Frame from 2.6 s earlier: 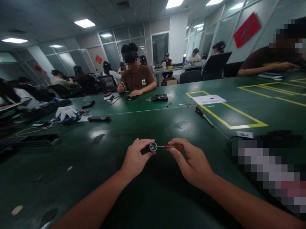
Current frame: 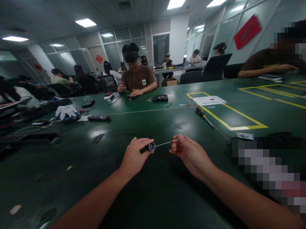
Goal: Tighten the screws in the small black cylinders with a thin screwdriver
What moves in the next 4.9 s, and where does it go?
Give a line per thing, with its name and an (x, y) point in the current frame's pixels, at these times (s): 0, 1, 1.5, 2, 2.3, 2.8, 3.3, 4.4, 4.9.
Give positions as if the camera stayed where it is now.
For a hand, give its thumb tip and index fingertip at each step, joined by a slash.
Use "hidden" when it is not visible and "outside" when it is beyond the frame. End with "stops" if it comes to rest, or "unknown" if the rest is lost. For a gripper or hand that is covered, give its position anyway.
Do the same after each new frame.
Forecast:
thin red-handled screwdriver: (170, 142) (168, 143) (168, 145) (169, 144) (169, 141) (167, 144) (169, 142) (165, 145) (166, 143)
right hand: (177, 133)/(173, 139) (174, 139)/(170, 140) (172, 142)/(169, 141) (176, 133)/(173, 140) (177, 135)/(173, 137) (170, 143)/(166, 143) (175, 135)/(172, 137) (168, 147)/(164, 144) (171, 137)/(168, 138)

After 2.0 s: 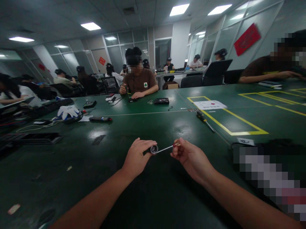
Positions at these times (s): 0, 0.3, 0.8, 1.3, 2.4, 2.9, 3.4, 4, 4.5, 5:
thin red-handled screwdriver: (171, 147) (171, 145) (169, 147) (171, 145) (167, 148) (168, 146) (170, 145) (174, 150) (232, 163) (198, 140)
right hand: (178, 137)/(175, 143) (179, 139)/(175, 141) (173, 147)/(169, 146) (177, 138)/(174, 141) (170, 151)/(166, 147) (173, 140)/(170, 142) (176, 140)/(172, 141) (181, 135)/(177, 143) (217, 142)/(230, 154) (195, 127)/(197, 139)

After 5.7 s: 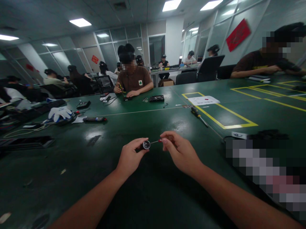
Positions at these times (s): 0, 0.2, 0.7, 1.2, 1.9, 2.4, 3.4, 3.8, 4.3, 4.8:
thin red-handled screwdriver: (160, 141) (156, 146) (162, 140) (164, 138) (161, 141) (165, 139) (164, 139) (166, 138) (170, 133) (171, 133)
left hand: (147, 149)/(149, 138) (146, 148)/(149, 139) (146, 148)/(150, 139) (147, 148)/(149, 139) (146, 148)/(150, 139) (147, 148)/(151, 140) (147, 149)/(152, 142) (146, 149)/(151, 141) (144, 146)/(146, 136) (150, 149)/(151, 144)
right hand: (163, 139)/(160, 138) (160, 145)/(156, 147) (167, 132)/(164, 136) (170, 132)/(166, 134) (166, 135)/(162, 137) (170, 130)/(168, 135) (167, 131)/(165, 134) (171, 129)/(169, 134) (179, 125)/(175, 129) (179, 124)/(176, 127)

